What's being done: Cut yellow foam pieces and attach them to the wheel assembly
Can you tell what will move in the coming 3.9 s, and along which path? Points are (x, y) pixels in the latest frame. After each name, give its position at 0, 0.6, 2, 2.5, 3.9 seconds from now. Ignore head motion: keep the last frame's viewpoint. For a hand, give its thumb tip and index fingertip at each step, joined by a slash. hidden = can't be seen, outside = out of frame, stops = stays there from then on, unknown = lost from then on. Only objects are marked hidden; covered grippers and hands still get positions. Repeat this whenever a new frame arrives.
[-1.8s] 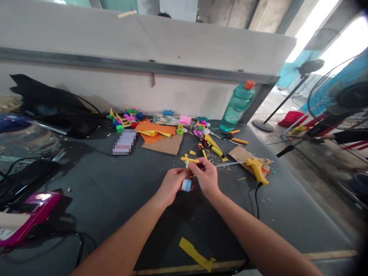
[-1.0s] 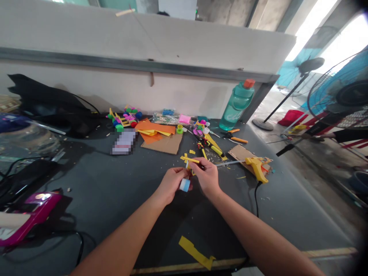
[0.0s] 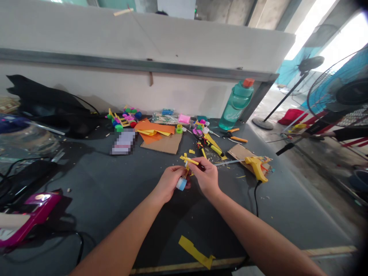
wheel assembly with blue and white caps: (183, 179) (177, 171) (177, 173) (184, 177) (189, 169)
small narrow yellow foam strip: (191, 161) (179, 157) (180, 156) (190, 160) (195, 159)
left hand: (190, 170)/(188, 175) (181, 163)/(182, 165) (182, 165)/(183, 167) (188, 169)/(189, 174) (189, 162)/(192, 164)
right hand: (190, 164)/(189, 163) (189, 163)/(188, 160) (191, 171)/(179, 169) (188, 165)/(189, 166) (194, 161)/(191, 160)

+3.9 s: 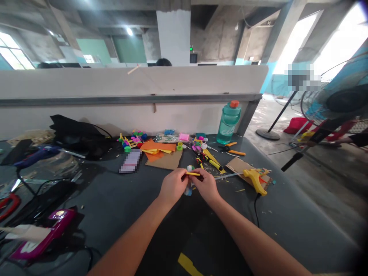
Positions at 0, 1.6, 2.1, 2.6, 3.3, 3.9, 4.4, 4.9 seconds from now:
wheel assembly with blue and white caps: (189, 184) (172, 160) stops
small narrow yellow foam strip: (193, 174) (170, 175) (170, 176) (170, 176) (179, 182) (185, 184) (190, 188) (189, 190)
long wide yellow foam strip: (211, 159) (211, 159) (214, 157) (212, 153) (200, 158) (194, 165) (196, 173) (190, 173)
left hand: (187, 176)/(190, 178) (170, 174)/(170, 174) (169, 174)/(169, 175) (169, 174)/(169, 176) (180, 176)/(180, 181) (185, 180)/(185, 185) (189, 184)/(189, 185) (187, 182)/(187, 183)
right hand: (191, 176)/(190, 174) (221, 160)/(220, 161) (215, 153)/(216, 155) (214, 155)/(217, 158) (201, 169)/(201, 169) (197, 180)/(198, 180) (194, 185)/(195, 186) (192, 187)/(192, 189)

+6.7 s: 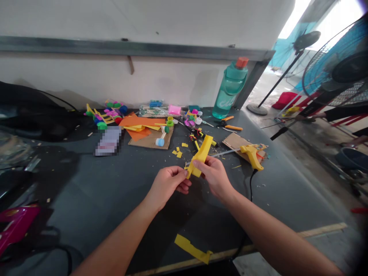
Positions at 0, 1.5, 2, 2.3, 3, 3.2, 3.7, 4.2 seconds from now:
small narrow yellow foam strip: (189, 172) (189, 171) (183, 179) hidden hidden hidden (180, 183) hidden
long wide yellow foam strip: (201, 156) (203, 163) (200, 165) (196, 166) (195, 168) (195, 168) (195, 169) (184, 163)
left hand: (189, 171)/(188, 178) (190, 173)/(188, 176) (188, 172)/(188, 178) (187, 171)/(186, 171) (186, 171)/(187, 169) (186, 170)/(186, 169) (190, 171)/(187, 173) (180, 165)/(178, 167)
right hand: (193, 162)/(193, 164) (192, 163)/(192, 165) (191, 166)/(190, 164) (188, 168)/(189, 164) (192, 162)/(194, 167) (192, 163)/(193, 168) (187, 168)/(187, 170) (187, 175)/(178, 163)

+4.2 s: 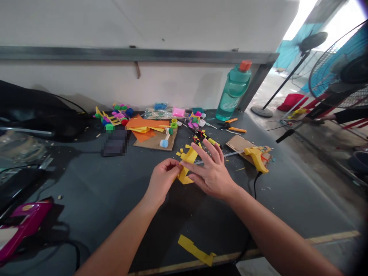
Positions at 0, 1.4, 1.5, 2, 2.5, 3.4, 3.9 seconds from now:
long wide yellow foam strip: (187, 164) (185, 162) (185, 162) (174, 158) (171, 163) (163, 154) (159, 166)
black and yellow scissors: (201, 138) (201, 138) (201, 138) (201, 138) (199, 140) (193, 176) (192, 178)
left hand: (184, 166)/(182, 168) (181, 163)/(181, 161) (182, 163)/(180, 161) (173, 158)/(173, 158) (171, 159)/(171, 158) (157, 154)/(155, 149) (161, 158)/(158, 150)
right hand: (190, 176)/(182, 164) (187, 177)/(181, 161) (187, 177)/(181, 162) (230, 142)/(226, 134) (196, 150)/(207, 139) (202, 186)/(190, 178) (200, 189)/(190, 183)

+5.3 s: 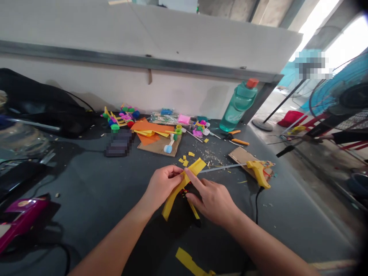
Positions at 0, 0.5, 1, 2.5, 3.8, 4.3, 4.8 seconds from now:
long wide yellow foam strip: (181, 185) (179, 187) (180, 185) (179, 194) (165, 174) (157, 170) (162, 177)
black and yellow scissors: (190, 202) (190, 202) (190, 202) (190, 202) (196, 190) stops
left hand: (185, 175)/(187, 174) (185, 177)/(186, 176) (184, 175)/(185, 174) (186, 176)/(182, 179) (165, 161)/(166, 165) (157, 157)/(158, 161) (163, 162)/(164, 168)
right hand: (189, 195)/(186, 170) (190, 195)/(184, 172) (190, 195)/(184, 172) (202, 191)/(182, 178) (201, 203)/(200, 180) (203, 203)/(190, 195) (199, 203)/(187, 194)

